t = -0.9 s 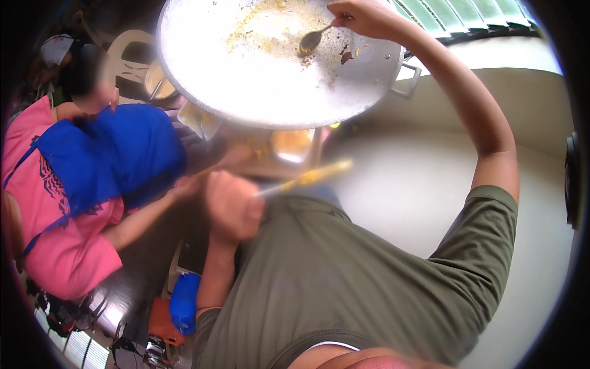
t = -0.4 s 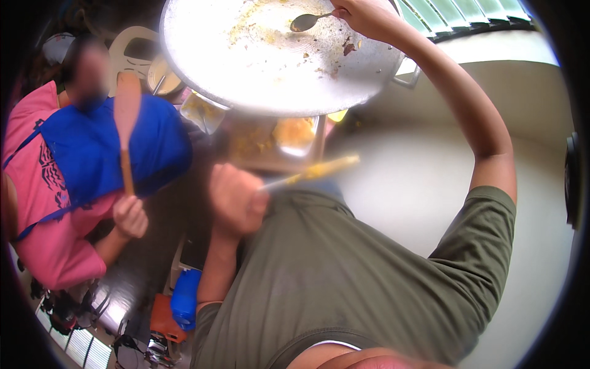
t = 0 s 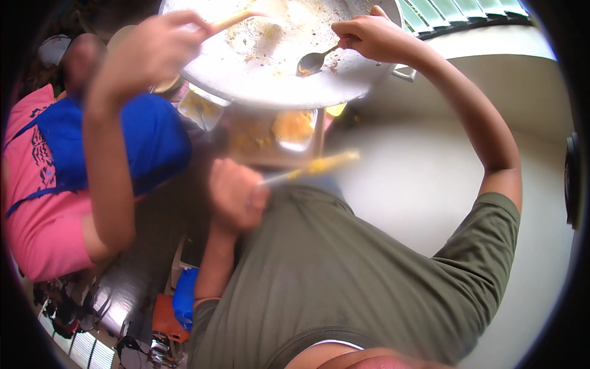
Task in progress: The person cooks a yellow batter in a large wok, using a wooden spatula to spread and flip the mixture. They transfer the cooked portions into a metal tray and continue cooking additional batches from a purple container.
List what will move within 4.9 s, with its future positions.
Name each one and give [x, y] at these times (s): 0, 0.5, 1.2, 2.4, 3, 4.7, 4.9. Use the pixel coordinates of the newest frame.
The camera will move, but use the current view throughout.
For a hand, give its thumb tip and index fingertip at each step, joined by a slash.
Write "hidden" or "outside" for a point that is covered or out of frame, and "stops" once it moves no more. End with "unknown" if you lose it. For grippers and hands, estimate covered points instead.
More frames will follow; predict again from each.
metal spoon: [321, 57] [343, 43] [298, 65] [266, 112] [285, 167] [258, 75] [258, 82]
batter-coated yellow spatula: [306, 170] [300, 202] [262, 204] [222, 209] [210, 225] [220, 181] [218, 183]
left hand: [264, 185]/[254, 185] [258, 215]/[249, 213] [220, 213]/[214, 210] [189, 216]/[186, 212] [181, 226]/[177, 222] [205, 195]/[201, 198] [202, 197]/[198, 200]
right hand: [342, 41]/[351, 45] [376, 42]/[370, 38] [332, 62]/[333, 65] [301, 108]/[313, 110] [306, 190]/[315, 190] [280, 84]/[281, 80] [292, 90]/[289, 86]

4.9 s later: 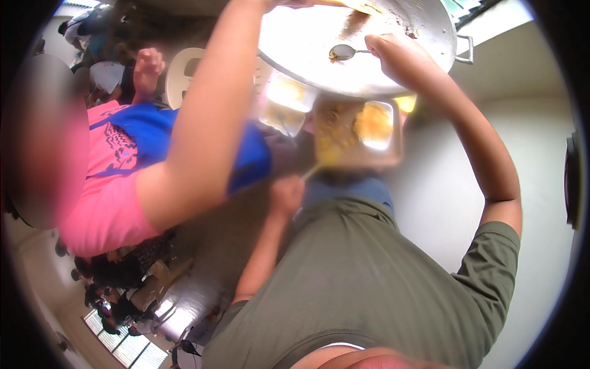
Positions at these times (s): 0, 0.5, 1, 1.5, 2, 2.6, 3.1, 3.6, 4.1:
metal spoon: [353, 52] [359, 52] [393, 36] outside outside outside outside outside outside
batter-coated yellow spatula: [318, 166] [322, 162] [322, 161] [316, 164] [326, 162] [330, 159] [332, 150] stops
left hand: [303, 182]/[297, 187] [304, 178]/[297, 184] [305, 176]/[299, 182] [305, 185]/[304, 194] [317, 179]/[313, 186] [320, 176]/[317, 183] [320, 169]/[316, 178] [326, 165]/[320, 172] [329, 162]/[322, 168]
right hand: [384, 55]/[381, 52] [387, 54]/[381, 52] [423, 35]/[425, 36] outside outside outside outside outside outside

